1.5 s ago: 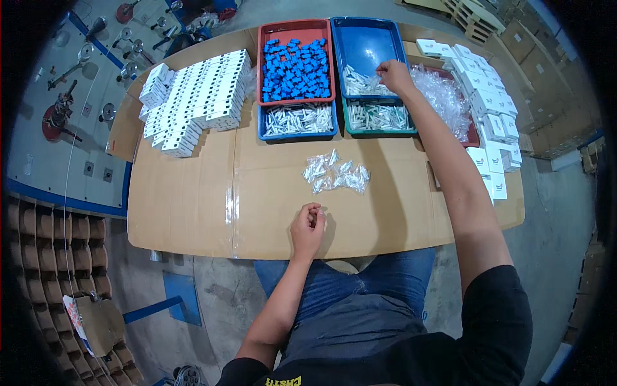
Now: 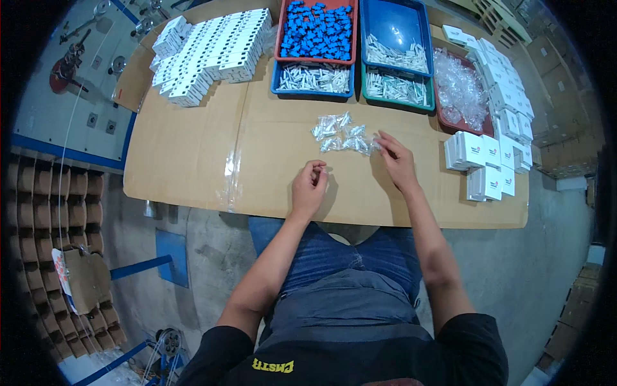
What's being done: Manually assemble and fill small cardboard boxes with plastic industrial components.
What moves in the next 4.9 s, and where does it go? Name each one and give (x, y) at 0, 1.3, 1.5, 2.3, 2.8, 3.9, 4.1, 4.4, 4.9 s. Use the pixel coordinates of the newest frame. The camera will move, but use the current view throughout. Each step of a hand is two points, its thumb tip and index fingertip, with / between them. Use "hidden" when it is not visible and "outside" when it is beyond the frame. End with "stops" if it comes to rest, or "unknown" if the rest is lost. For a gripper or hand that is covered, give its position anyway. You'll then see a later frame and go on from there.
small clear bag of white parts: (371, 141) (383, 155) (376, 149) (366, 108) (336, 77) hidden hidden hidden hidden
small clear bag of white parts: (354, 131) (354, 131) (354, 131) (354, 131) (354, 131) (354, 131) (354, 131) (351, 136) (400, 135)
right hand: (381, 148)/(378, 140) (393, 146)/(382, 142) (387, 141)/(375, 135) (360, 91)/(360, 97) (326, 70)/(335, 68) (444, 99)/(443, 94) (360, 138)/(356, 126) (351, 143)/(348, 132) (411, 121)/(404, 119)

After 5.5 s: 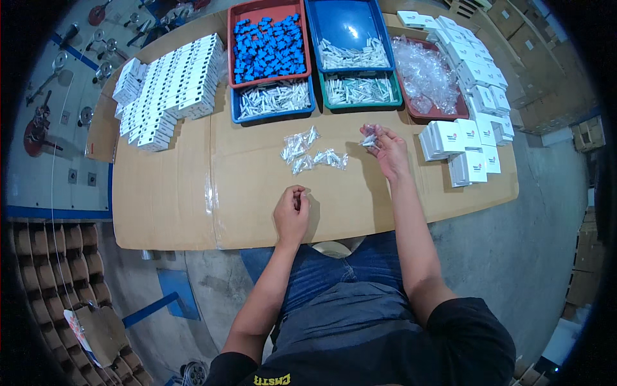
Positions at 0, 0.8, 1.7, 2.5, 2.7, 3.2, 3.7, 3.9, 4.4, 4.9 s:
small clear bag of white parts: (369, 139) (368, 85) (358, 50) (356, 51) (394, 34) hidden hidden hidden hidden hidden
small clear bag of white parts: (338, 161) (338, 161) (338, 161) (338, 161) (338, 161) (338, 161) (350, 161) (361, 160) (364, 161) (379, 146)
right hand: (378, 125)/(369, 127) (365, 80)/(363, 77) (359, 42)/(358, 42) (363, 42)/(365, 41) (398, 32)/(400, 32) (365, 128)/(361, 122) (350, 162)/(352, 158) (363, 155)/(362, 148) (370, 150)/(362, 146) (372, 130)/(375, 138)

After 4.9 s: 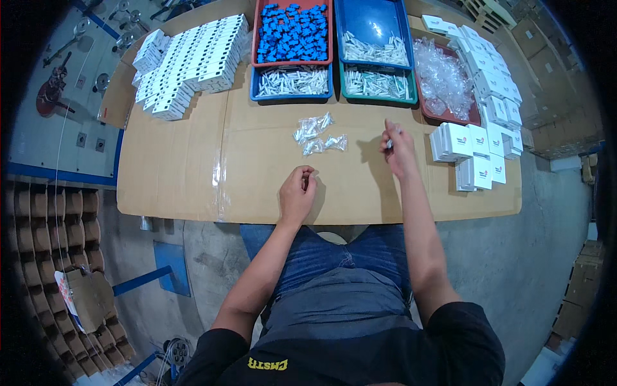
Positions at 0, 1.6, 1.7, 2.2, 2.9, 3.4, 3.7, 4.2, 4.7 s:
small clear bag of white parts: (335, 144) (335, 144) (335, 144) (340, 140) (357, 144) (358, 141) (346, 141) (320, 116) (306, 79)
right hand: (386, 123)/(388, 131) (443, 77)/(440, 74) (420, 92)/(415, 89) (347, 145)/(350, 145) (369, 142)/(366, 139) (371, 134)/(359, 128) (359, 132)/(347, 127) (326, 104)/(327, 106) (308, 78)/(309, 76)

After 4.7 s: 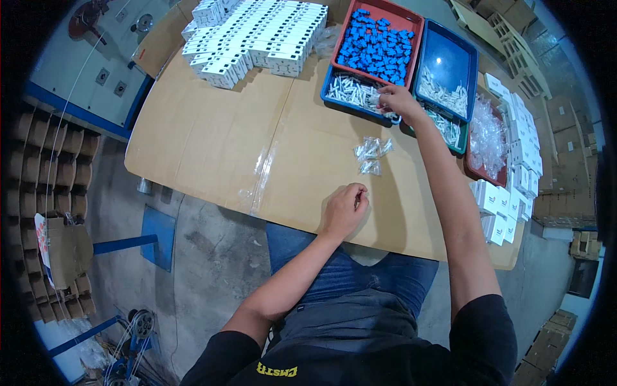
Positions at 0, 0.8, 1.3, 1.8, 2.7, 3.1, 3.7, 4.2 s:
small clear bag of white parts: (385, 147) (385, 147) (385, 147) (384, 149) (429, 170) (434, 171) (437, 172) (444, 169)
right hand: (378, 97)/(377, 96) (388, 87)/(391, 86) (486, 135)/(486, 132) (380, 151)/(381, 134) (430, 164)/(429, 158) (433, 166)/(433, 164) (439, 163)/(428, 158) (450, 159)/(436, 153)

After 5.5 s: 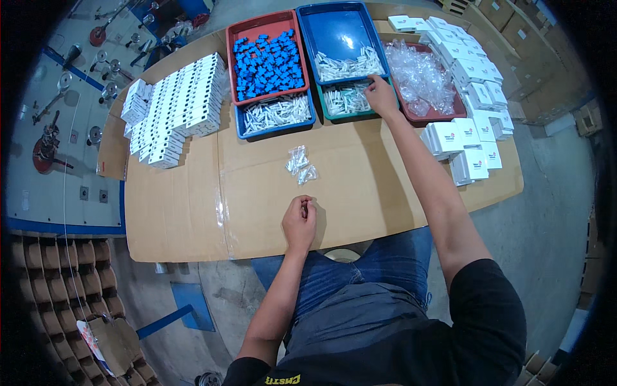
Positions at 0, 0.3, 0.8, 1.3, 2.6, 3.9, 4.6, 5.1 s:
small clear bag of white parts: (297, 153) (297, 153) (297, 153) (296, 157) (359, 62) hidden hidden hidden
small clear bag of white parts: (296, 164) (296, 164) (296, 164) (296, 164) (296, 164) (296, 164) (291, 164) (313, 154)
right hand: (363, 88)/(367, 79) (374, 85)/(377, 82) (409, 77)/(409, 75) (299, 149)/(305, 148) (351, 57)/(358, 58) (342, 71)/(343, 70) (299, 158)/(302, 154) (324, 147)/(316, 142)

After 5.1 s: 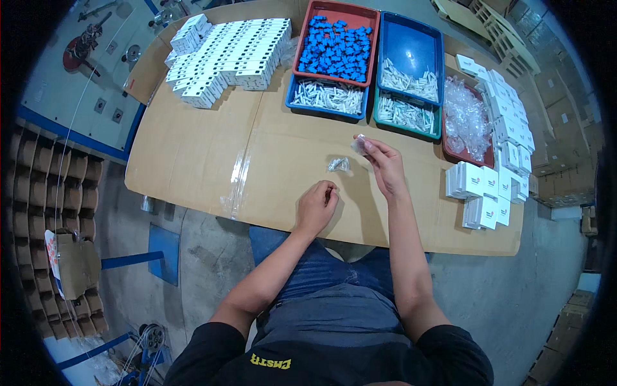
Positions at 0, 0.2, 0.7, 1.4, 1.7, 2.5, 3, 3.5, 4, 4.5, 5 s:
small clear bag of white parts: (362, 146) (366, 150) (374, 154) (342, 94) (329, 92) (336, 87) (339, 81) (439, 108) hidden hidden hidden
small clear bag of white parts: (337, 165) (337, 165) (337, 165) (337, 165) (337, 165) (337, 165) (337, 165) (337, 165) (337, 165) (341, 177) (370, 180)
right hand: (366, 145)/(360, 138) (377, 146)/(369, 137) (379, 146)/(378, 147) (337, 97)/(340, 87) (333, 92)/(335, 87) (337, 87)/(343, 82) (342, 80)/(347, 81) (439, 112)/(438, 113) (363, 169)/(356, 154) (351, 174)/(348, 165) (380, 179)/(374, 170)

